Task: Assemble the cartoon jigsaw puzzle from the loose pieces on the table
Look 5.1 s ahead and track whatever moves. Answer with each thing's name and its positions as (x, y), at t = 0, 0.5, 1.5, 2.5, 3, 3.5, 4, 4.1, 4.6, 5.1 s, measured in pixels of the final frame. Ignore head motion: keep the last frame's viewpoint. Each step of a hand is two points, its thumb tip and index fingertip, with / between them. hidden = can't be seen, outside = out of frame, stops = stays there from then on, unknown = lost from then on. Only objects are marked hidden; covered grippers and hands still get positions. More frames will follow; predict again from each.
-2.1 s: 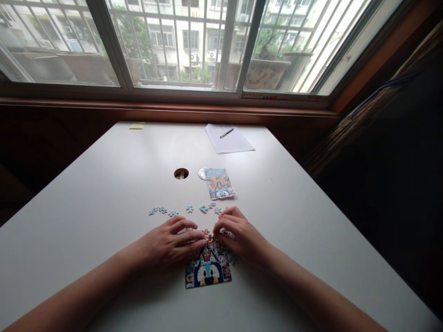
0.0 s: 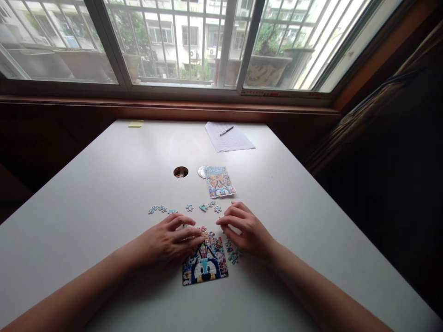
right hand: (224, 227)/(217, 226) (221, 235)/(216, 235) (219, 236)/(215, 236) stops

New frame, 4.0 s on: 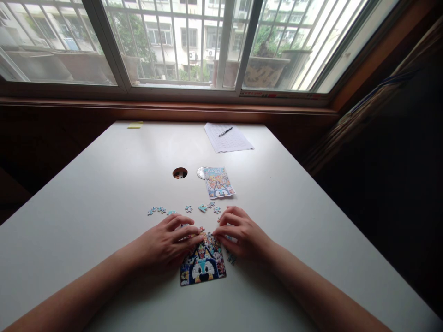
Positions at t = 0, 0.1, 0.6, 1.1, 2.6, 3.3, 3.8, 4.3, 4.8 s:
partly assembled cartoon jigsaw puzzle: (202, 255) (202, 255) (203, 255) (202, 255) (199, 251) (196, 245) stops
left hand: (188, 249)/(206, 239) (188, 249)/(206, 240) (188, 249)/(207, 240) (188, 249)/(207, 240) (182, 227)/(193, 216) (179, 222)/(189, 210) (178, 217)/(184, 209) (175, 218)/(179, 216) (176, 215)/(178, 216)
right hand: (218, 237)/(214, 237) (218, 237)/(214, 236) (216, 236)/(214, 235) (217, 238)/(214, 236) (221, 281)/(216, 243) (216, 266)/(215, 235) (217, 262)/(215, 235) stops

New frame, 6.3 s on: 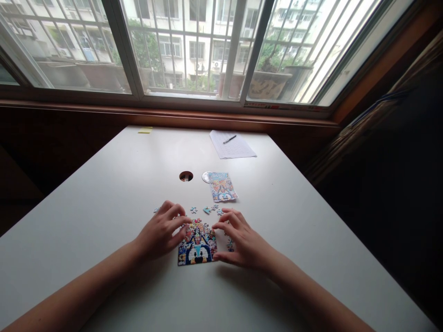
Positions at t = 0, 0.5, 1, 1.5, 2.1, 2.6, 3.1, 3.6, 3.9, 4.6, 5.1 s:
partly assembled cartoon jigsaw puzzle: (197, 243) (199, 243) (199, 246) (200, 249) (201, 251) (201, 252) (198, 248) stops
left hand: (185, 227)/(192, 223) (191, 242)/(205, 235) (191, 246)/(205, 240) (191, 247)/(206, 242) (195, 248)/(210, 240) (195, 248)/(210, 239) (189, 241)/(203, 235) (170, 203)/(176, 203) (166, 200)/(172, 197) (163, 195)/(167, 192) (153, 194)/(159, 189)
right hand: (215, 259)/(213, 230) (216, 254)/(210, 236) (221, 235)/(215, 234) (220, 235)/(213, 233) (215, 233)/(212, 232) (211, 232)/(211, 234) (212, 230)/(211, 231) (237, 200)/(233, 198) (246, 193)/(243, 189) stops

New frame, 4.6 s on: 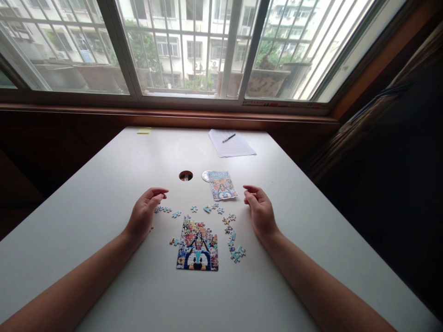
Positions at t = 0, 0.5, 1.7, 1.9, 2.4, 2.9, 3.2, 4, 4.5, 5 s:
small colorful jigsaw piece: (228, 229) (228, 229) (228, 229) (228, 229) (227, 230) (224, 230) (223, 229) (222, 228) (223, 228) (216, 223)
left hand: (163, 195)/(167, 192) (153, 194)/(158, 189) (154, 197)/(159, 191) (154, 197)/(159, 191) (155, 198)/(162, 194) (158, 199)/(164, 196) (158, 200)/(164, 196) (161, 201)/(167, 197) (162, 201)/(168, 198) (185, 220)/(191, 220)
right hand: (247, 191)/(244, 187) (247, 192)/(244, 188) (242, 194)/(239, 191) (233, 200)/(231, 200) (231, 229)/(226, 227) (229, 229)/(223, 226) (228, 231)/(223, 227) (228, 230)/(224, 227) (229, 230)/(226, 228) (220, 223)/(218, 222)

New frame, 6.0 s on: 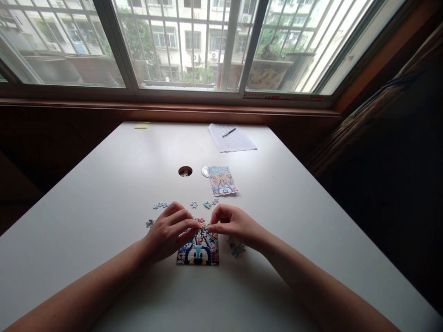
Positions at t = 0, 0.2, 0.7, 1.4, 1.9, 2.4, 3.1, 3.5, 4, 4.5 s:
small colorful jigsaw piece: (205, 227) (205, 227) (216, 220) (209, 227) (210, 227) (210, 227) (212, 227) (217, 221) (205, 224) (206, 226)
left hand: (196, 228)/(200, 229) (196, 229)/(199, 229) (192, 227)/(196, 227) (198, 245)/(201, 243) (198, 245)/(201, 243) (199, 244)/(203, 244) (200, 244)/(203, 244) (196, 230)/(200, 228) stops
right hand: (208, 230)/(213, 225) (209, 229)/(213, 225) (217, 221)/(215, 221) (213, 226)/(209, 228) (214, 225)/(210, 227) (213, 226)/(210, 226) (217, 227)/(214, 228) (219, 219)/(218, 220) (208, 229)/(207, 226) (211, 229)/(210, 227)

